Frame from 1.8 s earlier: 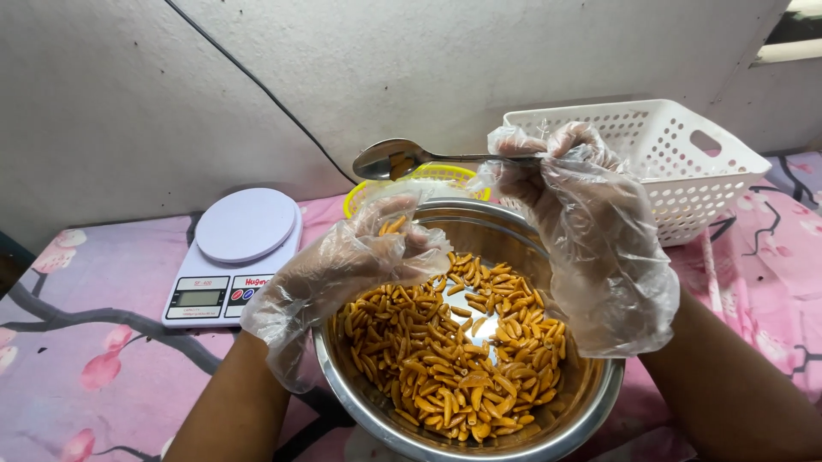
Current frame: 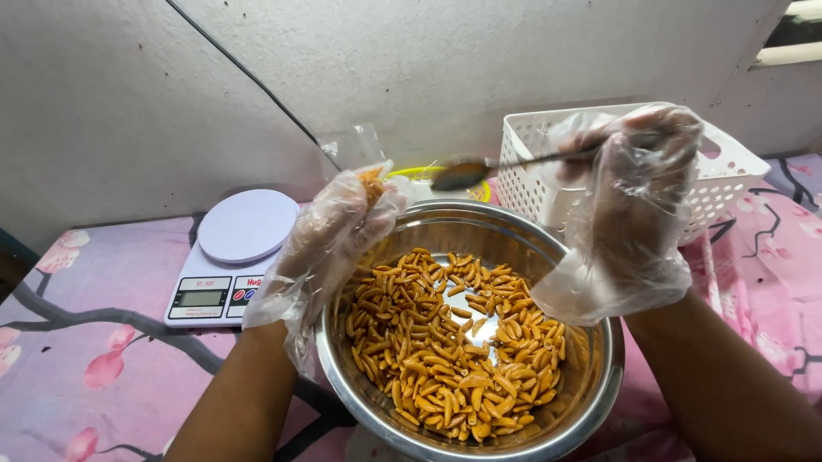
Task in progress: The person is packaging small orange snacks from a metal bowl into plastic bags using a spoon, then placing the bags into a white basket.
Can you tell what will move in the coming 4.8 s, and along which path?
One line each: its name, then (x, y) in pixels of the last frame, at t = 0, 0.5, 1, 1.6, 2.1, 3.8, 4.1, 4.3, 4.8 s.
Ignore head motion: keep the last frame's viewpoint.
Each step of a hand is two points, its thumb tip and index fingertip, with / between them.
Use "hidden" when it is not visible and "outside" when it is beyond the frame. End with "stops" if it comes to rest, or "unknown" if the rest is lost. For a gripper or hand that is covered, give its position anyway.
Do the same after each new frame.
metal spoon: (514, 163) (489, 300) (463, 320) stops
small clear bag of snacks: (369, 184) (410, 220) (442, 263) (520, 182) (561, 167) (556, 157) (556, 147) stops
small clear bag of snacks: hidden hidden hidden hidden hidden hidden hidden (405, 194) (389, 170)
left hand: (362, 198)/(384, 168) (410, 247)/(410, 209) (453, 285)/(451, 256) (434, 264)/(446, 251) (425, 270)/(431, 270) (389, 165)/(399, 181) (413, 176)/(420, 189) (418, 177)/(423, 189) (402, 164)/(403, 174)
right hand: (611, 131)/(618, 131) (476, 217)/(474, 185) (471, 252)/(464, 252) (549, 185)/(545, 171) (575, 136)/(565, 144) (550, 143)/(561, 153) (542, 180)/(538, 155) (508, 353)/(475, 325) (455, 318)/(454, 305)

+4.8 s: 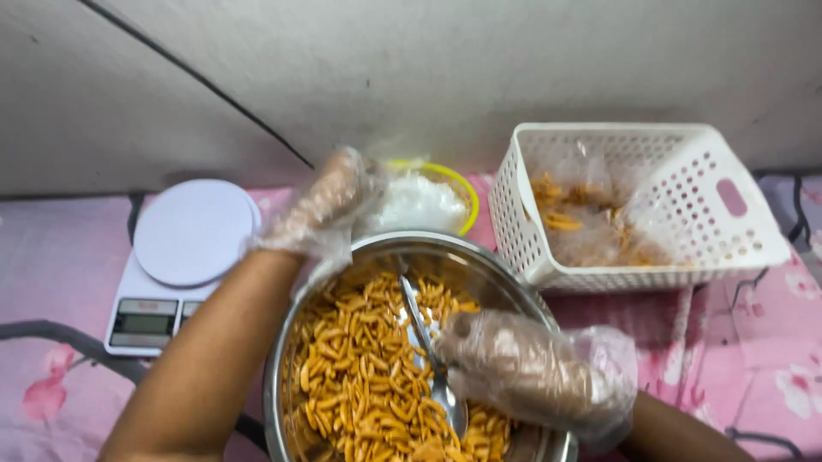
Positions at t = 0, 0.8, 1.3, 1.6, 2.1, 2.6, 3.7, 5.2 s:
metal spoon: (432, 357) (432, 357) (475, 347) (510, 339) (552, 332) (580, 296) (459, 290) (474, 310)
small clear bag of snacks: (383, 186) (422, 246) (421, 266) (401, 282) (401, 277) (409, 277) (413, 299) (413, 309)
left hand: (399, 180)/(400, 191) (414, 220)/(429, 235) (413, 258)/(421, 271) (404, 275)/(411, 286) (409, 279)/(403, 280) (410, 284)/(413, 281) (427, 280)/(431, 261) (428, 370)/(415, 252)
right hand: (446, 379)/(445, 359) (467, 321)/(467, 312) (450, 303)/(461, 314) (495, 287)/(498, 262) (584, 276)/(566, 306) (672, 256)/(670, 243) (501, 217)/(498, 214) (536, 251)/(536, 234)

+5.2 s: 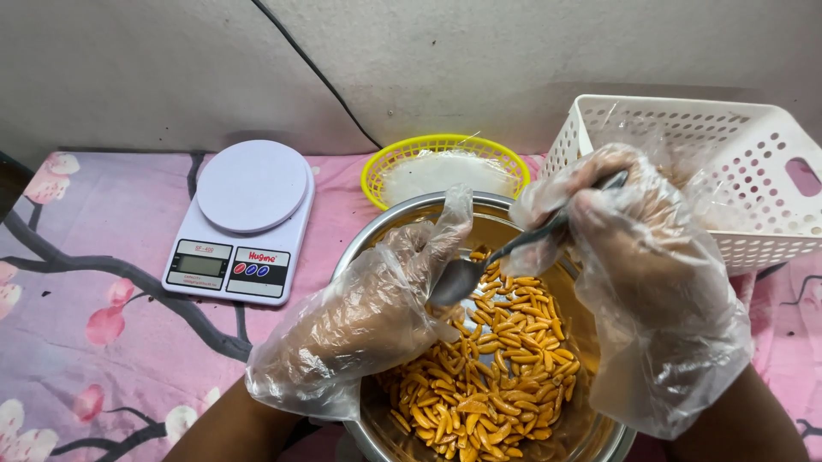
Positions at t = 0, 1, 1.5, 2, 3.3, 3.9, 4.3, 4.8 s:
metal spoon: (514, 244) (536, 214) (489, 318) (512, 288) (540, 231) (500, 297) (545, 236) (516, 198)
small clear bag of snacks: (447, 263) (425, 256) (424, 265) (427, 260) (387, 261) (394, 261) (410, 259) (415, 263)
left hand: (452, 324)/(457, 208) (447, 293)/(422, 198) (447, 285)/(427, 203) (436, 303)/(431, 202) (380, 302)/(415, 187) (388, 280)/(424, 187) (428, 297)/(437, 200) (429, 303)/(454, 204)
right hand: (569, 206)/(572, 190) (575, 179)/(567, 174) (487, 257)/(481, 275) (539, 196)/(521, 219) (623, 155)/(599, 168) (511, 213)/(500, 234) (649, 132)/(602, 152) (700, 175)/(689, 164)

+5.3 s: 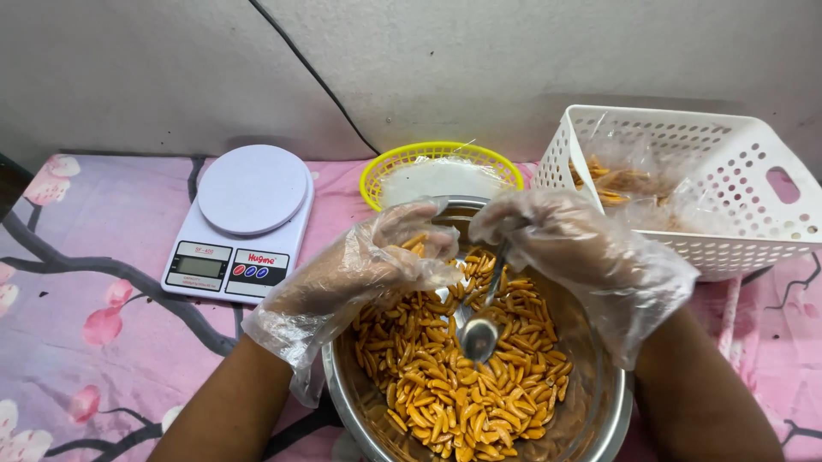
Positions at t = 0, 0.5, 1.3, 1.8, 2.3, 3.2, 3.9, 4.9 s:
metal spoon: (491, 295) (467, 312) stops
small clear bag of snacks: (416, 246) (432, 276) (482, 233) (443, 263) (446, 267) (695, 205) (612, 179) hidden
left hand: (422, 270)/(437, 210) (442, 311)/(476, 268) (438, 285)/(440, 219) (446, 291)/(457, 277) (448, 289)/(456, 287) (443, 298)/(451, 265) (442, 299)/(452, 265) (458, 306)/(470, 269)
right hand: (516, 231)/(480, 231) (471, 287)/(443, 278) (534, 232)/(541, 225) (501, 272)/(480, 241) (467, 261)/(461, 236) (791, 158)/(731, 187) (651, 158)/(643, 171) (566, 147)/(549, 148)

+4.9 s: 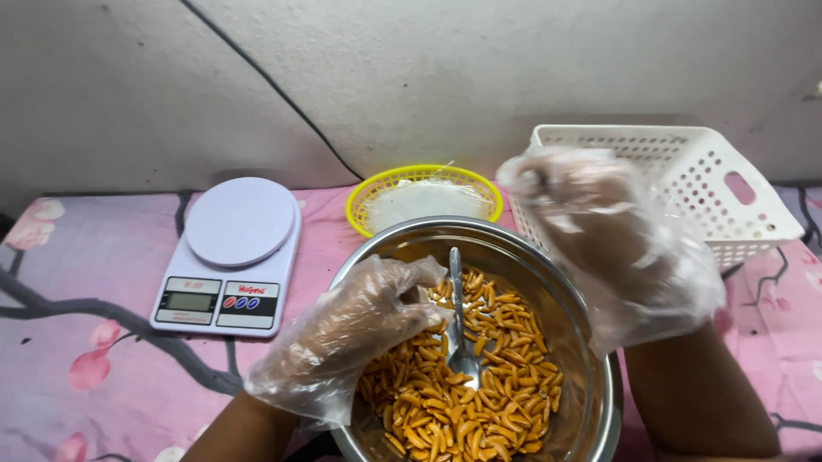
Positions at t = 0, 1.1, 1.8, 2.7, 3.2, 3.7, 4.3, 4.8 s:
empty clear plastic bag: hidden (413, 201) (420, 212) (421, 268) (426, 286) (432, 288) (427, 290) (404, 172)
empty clear plastic bag: hidden hidden hidden hidden (459, 250) (460, 248) (456, 246) (505, 151)
left hand: (448, 318)/(457, 281) (444, 322)/(446, 270) (434, 274)/(403, 223) (394, 261)/(393, 244) (415, 257)/(420, 255) (421, 288)/(418, 258) (418, 288)/(417, 268) (369, 194)/(363, 194)
right hand: (536, 160)/(521, 162) (390, 172)/(405, 172) (453, 205)/(469, 233) (476, 225)/(463, 215) (470, 204)/(473, 212) (471, 205)/(479, 210) (459, 210)/(461, 212) (582, 153)/(590, 160)

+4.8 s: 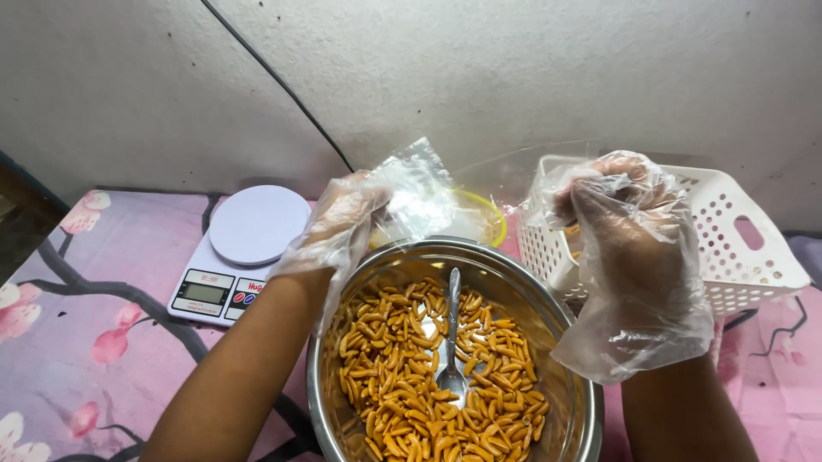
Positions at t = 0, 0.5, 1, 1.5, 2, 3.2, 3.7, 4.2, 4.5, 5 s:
metal spoon: (452, 340) (452, 340) (450, 345) (474, 324) (509, 250) (450, 281) (445, 277) (463, 253) (453, 267) (464, 276)
empty clear plastic bag: (414, 190) (405, 283) (401, 275) (405, 279) (407, 280) (402, 294) (398, 306) (411, 269) (415, 274) (415, 280)
empty clear plastic bag: (503, 177) (436, 220) (419, 217) hidden hidden hidden hidden hidden hidden hidden
left hand: (379, 208)/(374, 207) (395, 255)/(403, 275) (396, 263)/(410, 259) (399, 277)/(412, 274) (402, 288)/(406, 291) (414, 290)/(386, 300) (374, 240)/(399, 231) (420, 295)/(380, 191) (440, 314)/(413, 223) (429, 302)/(435, 232)
right hand: (572, 184)/(578, 190) (463, 255)/(459, 242) (459, 315)/(439, 302) (455, 283)/(444, 265) (591, 216)/(608, 228) (495, 262)/(485, 257) (512, 227)/(503, 228) (534, 215)/(521, 209) (521, 239)/(516, 238) (541, 250)/(535, 244)

